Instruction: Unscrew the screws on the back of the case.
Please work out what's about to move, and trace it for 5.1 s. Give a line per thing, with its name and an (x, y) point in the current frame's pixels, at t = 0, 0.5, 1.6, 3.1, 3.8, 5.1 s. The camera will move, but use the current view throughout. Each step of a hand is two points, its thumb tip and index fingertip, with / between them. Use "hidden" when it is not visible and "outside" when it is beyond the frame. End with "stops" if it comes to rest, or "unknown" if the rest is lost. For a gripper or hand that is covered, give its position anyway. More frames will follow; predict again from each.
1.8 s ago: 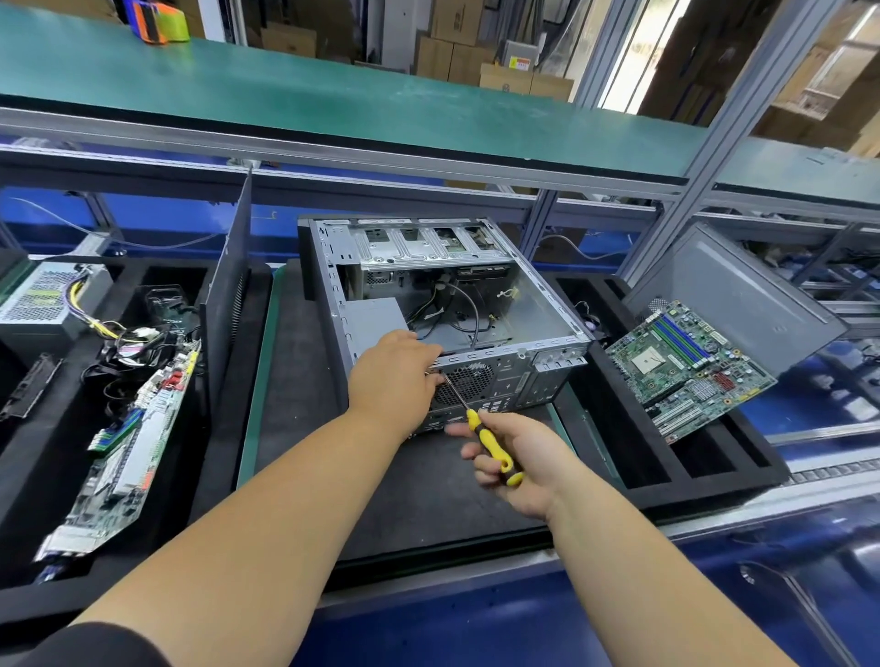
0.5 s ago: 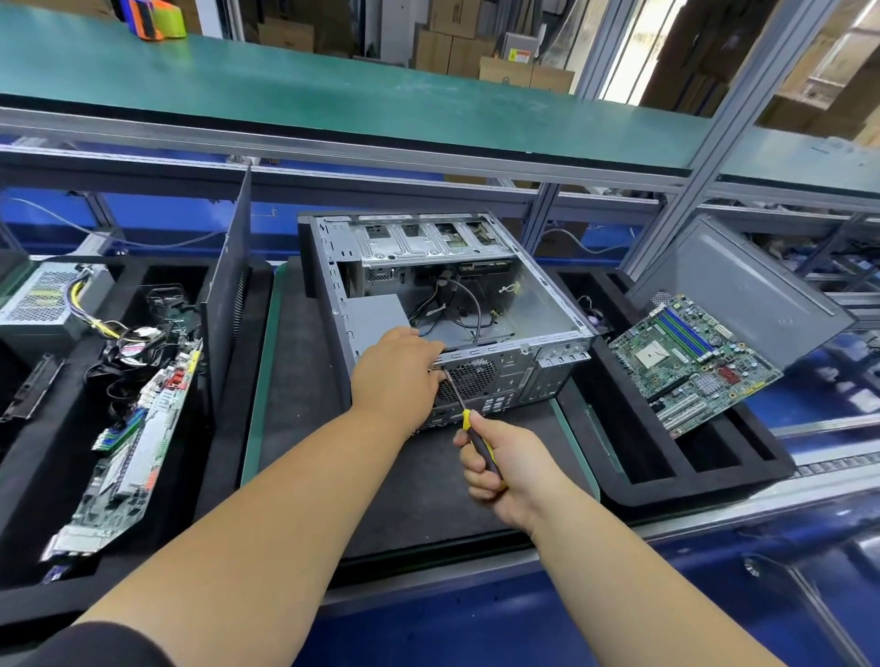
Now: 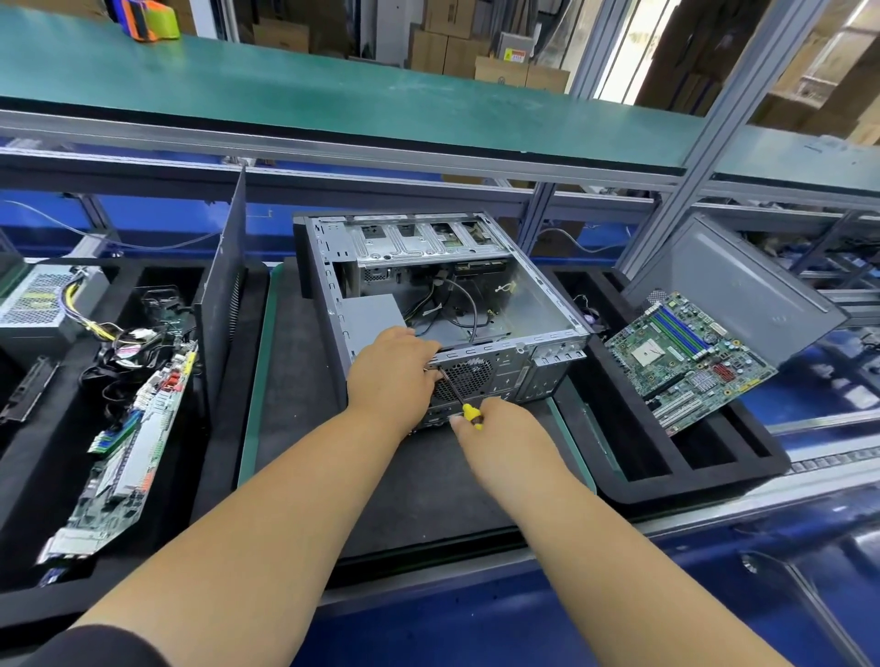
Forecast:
right hand: (458, 410)/(473, 432) (470, 411)/(454, 438) (467, 411)/(477, 426) (472, 408)/(454, 441) (467, 403)/(479, 435) (467, 415)/(483, 426)

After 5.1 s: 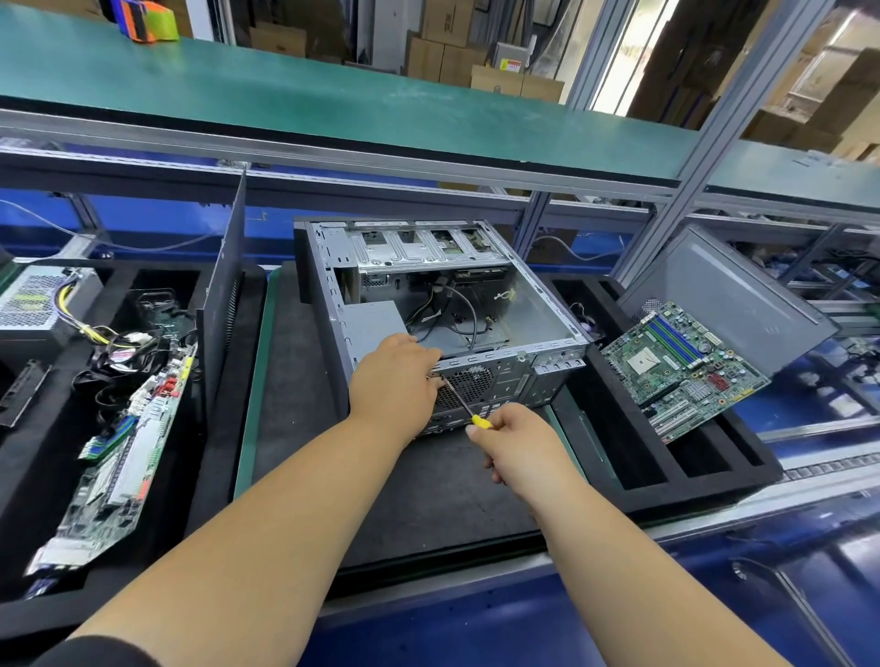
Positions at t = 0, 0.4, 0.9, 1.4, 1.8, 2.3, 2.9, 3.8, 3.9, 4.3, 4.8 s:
yellow and black screwdriver: (480, 422) (479, 435) (480, 424) (474, 430) (474, 429) (474, 430) (474, 429) (545, 421) (560, 419) (633, 415) (641, 418)
small silver screw: hidden hidden hidden hidden hidden hidden (447, 379) (530, 360) (545, 356) (618, 357) (628, 375)
left hand: (442, 374)/(432, 369) (441, 374)/(434, 363) (442, 372)/(437, 362) (440, 374)/(435, 361) (439, 372)/(436, 358) (433, 387)/(438, 351) (441, 385)/(454, 404) (502, 419)/(514, 429) (527, 420)/(537, 427) (577, 411)/(592, 433) (526, 434)/(540, 440)
right hand: (471, 423)/(486, 436) (477, 417)/(467, 449) (469, 428)/(490, 427) (462, 424)/(467, 443) (461, 427)/(477, 421) (460, 430)/(474, 429) (459, 431)/(472, 428) (518, 427)/(520, 430) (529, 422)/(528, 421) (602, 419)/(608, 425) (622, 421)/(625, 428)

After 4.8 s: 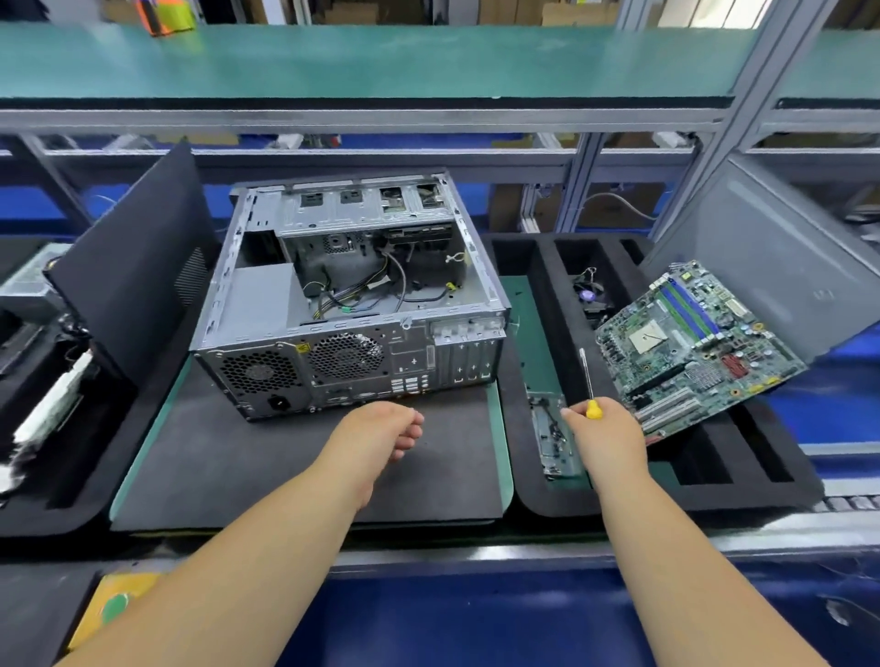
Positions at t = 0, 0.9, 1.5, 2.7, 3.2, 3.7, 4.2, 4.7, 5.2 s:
yellow and black screwdriver: (593, 406) (365, 413) (336, 436) (332, 428) (322, 454) (322, 446) (323, 456) (322, 451) (321, 437)
left hand: (408, 414)/(423, 421) (287, 400)/(295, 390) (321, 395)/(326, 391) (330, 395)/(329, 402) (326, 393)/(327, 400) (329, 389)/(331, 401) (330, 395)/(329, 408) (326, 397)/(334, 403) (303, 385)/(291, 400)
right hand: (567, 407)/(571, 417) (357, 426)/(359, 420) (327, 439)/(326, 441) (319, 422)/(327, 430) (325, 430)/(287, 447) (309, 428)/(310, 446) (324, 431)/(294, 455) (312, 429)/(315, 446) (310, 435)/(328, 446)

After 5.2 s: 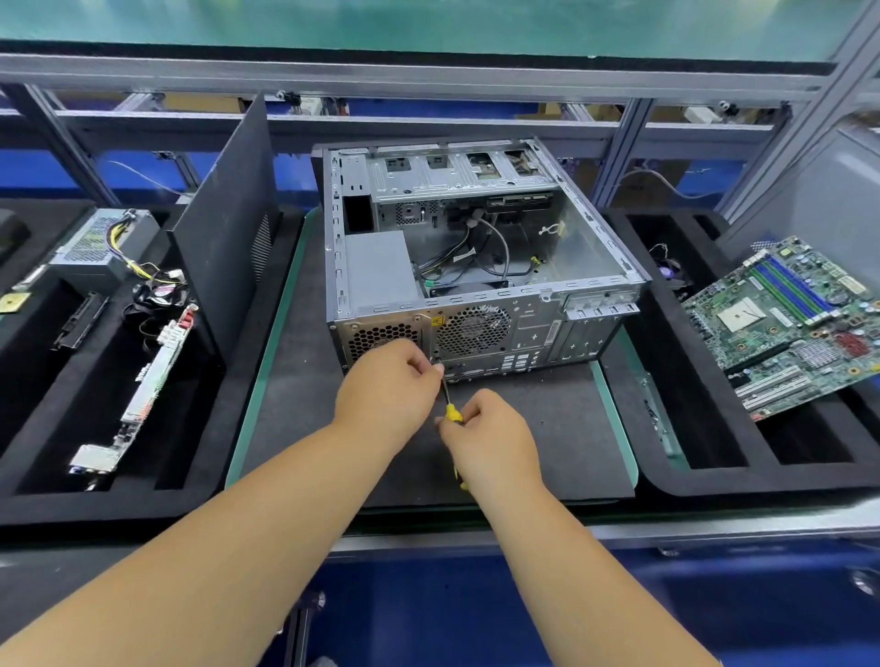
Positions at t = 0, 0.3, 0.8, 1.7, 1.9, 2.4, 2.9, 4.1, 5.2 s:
left hand: (438, 361)/(427, 376) (451, 294)/(445, 274) (460, 304)/(445, 304) (461, 300)/(444, 304) (461, 302)/(445, 305) (461, 303)/(444, 308) (461, 303)/(446, 306) (461, 301)/(448, 300) (461, 300)/(450, 297)
right hand: (440, 413)/(462, 426) (435, 407)/(433, 430) (451, 407)/(432, 425) (444, 406)/(427, 433) (445, 406)/(434, 433) (446, 400)/(439, 440) (456, 407)/(442, 439) (458, 406)/(468, 431) (450, 406)/(464, 421)

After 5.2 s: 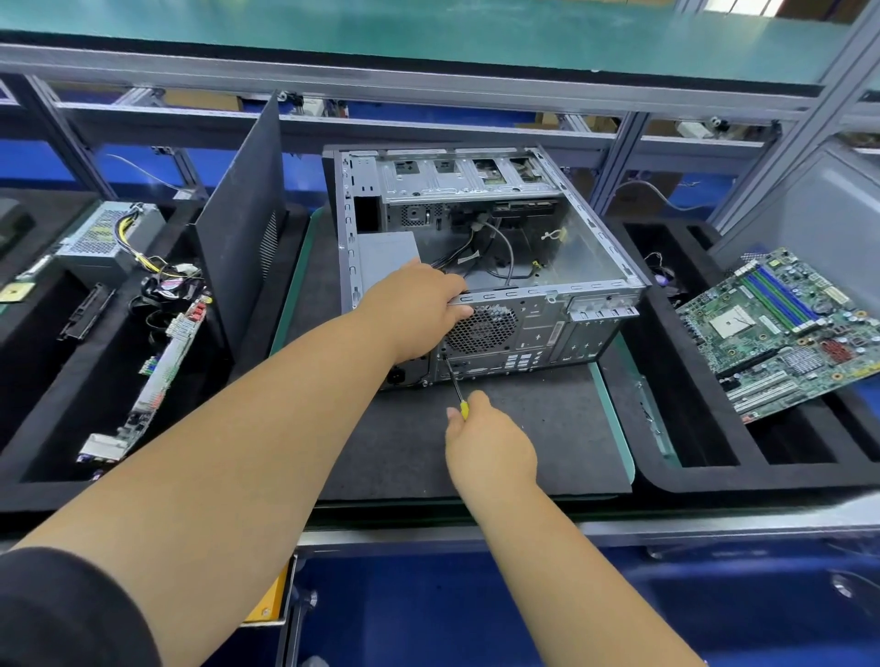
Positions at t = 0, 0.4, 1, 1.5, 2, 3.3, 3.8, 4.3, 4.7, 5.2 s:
right hand: (457, 402)/(469, 417) (462, 403)/(444, 424) (461, 399)/(470, 433) (466, 404)/(452, 435) (463, 394)/(443, 432) (452, 394)/(454, 432) (456, 405)/(438, 427) (450, 407)/(460, 426) (466, 405)/(443, 433) (451, 408)/(467, 426)

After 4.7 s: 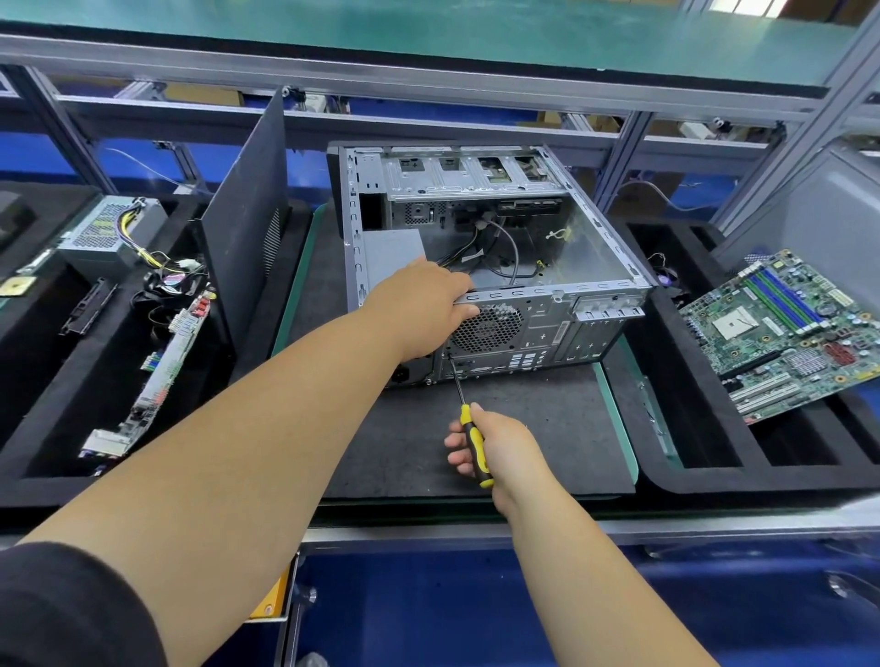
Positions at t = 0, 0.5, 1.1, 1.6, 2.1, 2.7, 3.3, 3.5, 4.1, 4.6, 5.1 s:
yellow and black screwdriver: (470, 426) (470, 416) (473, 417) (491, 424) (496, 428) (514, 406) (646, 393) (718, 392) (577, 407) (538, 401) (542, 400)
small silver screw: (451, 356) (451, 355) (455, 360) (467, 368) (464, 372) (487, 353) (642, 326) (720, 328) hidden hidden hidden
left hand: (476, 301)/(459, 302) (478, 301)/(455, 306) (453, 354)/(459, 355) (455, 354)/(457, 362) (451, 355)/(455, 359) (481, 373)/(490, 376) (583, 397)/(596, 403) (597, 400)/(608, 406) (525, 378)/(536, 378) (512, 360)/(518, 356) (514, 362)/(518, 354)
right hand: (471, 404)/(448, 432) (456, 407)/(471, 425) (458, 407)/(471, 421) (478, 416)/(491, 430) (484, 423)/(495, 437) (502, 408)/(508, 420) (613, 387)/(616, 388) (689, 387)/(688, 389) (575, 416)/(573, 414) (538, 408)/(532, 407) (540, 403)/(533, 404)

